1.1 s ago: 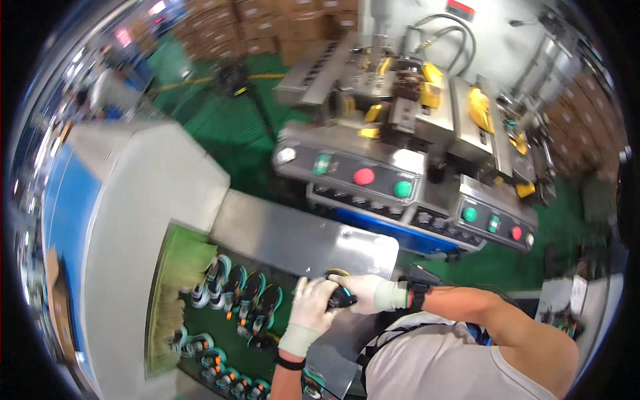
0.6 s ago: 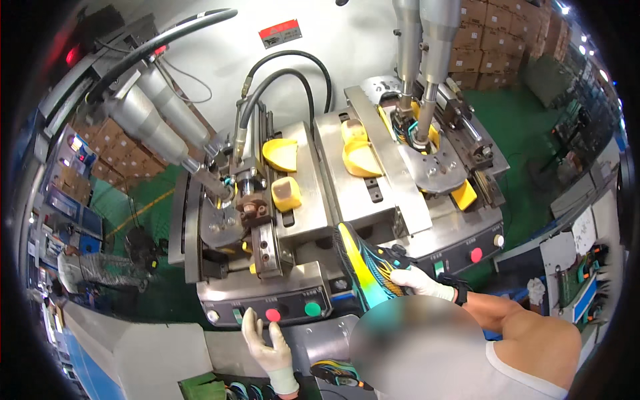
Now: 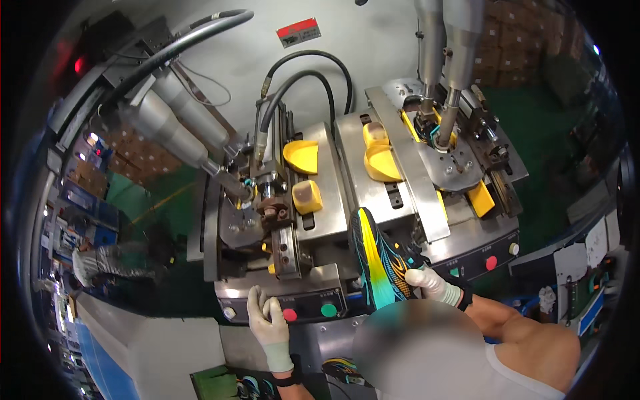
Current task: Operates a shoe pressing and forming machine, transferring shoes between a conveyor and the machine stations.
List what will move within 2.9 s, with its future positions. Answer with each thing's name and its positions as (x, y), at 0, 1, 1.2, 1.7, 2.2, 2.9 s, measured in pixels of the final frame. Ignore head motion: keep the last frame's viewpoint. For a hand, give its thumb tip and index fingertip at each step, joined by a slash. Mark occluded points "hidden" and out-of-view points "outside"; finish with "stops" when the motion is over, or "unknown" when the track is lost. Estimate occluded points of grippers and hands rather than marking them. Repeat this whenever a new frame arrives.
black, teal and yellow sneaker: (383, 262) (360, 278) (344, 271) (367, 240) (377, 259) (275, 195)
black, teal and yellow sneaker: (243, 188) (243, 188) (243, 188) (253, 193) (263, 198) (254, 341)
left hand: (270, 301)/(252, 288) (301, 348)/(285, 343) (254, 306)/(235, 293) (257, 209)/(246, 204) (260, 196)/(252, 196) (260, 350)/(251, 344)
right hand: (404, 276)/(374, 267) (383, 290)/(361, 282) (364, 289)/(341, 275) (386, 277)/(368, 252) (384, 279)/(375, 255) (271, 200)/(275, 195)

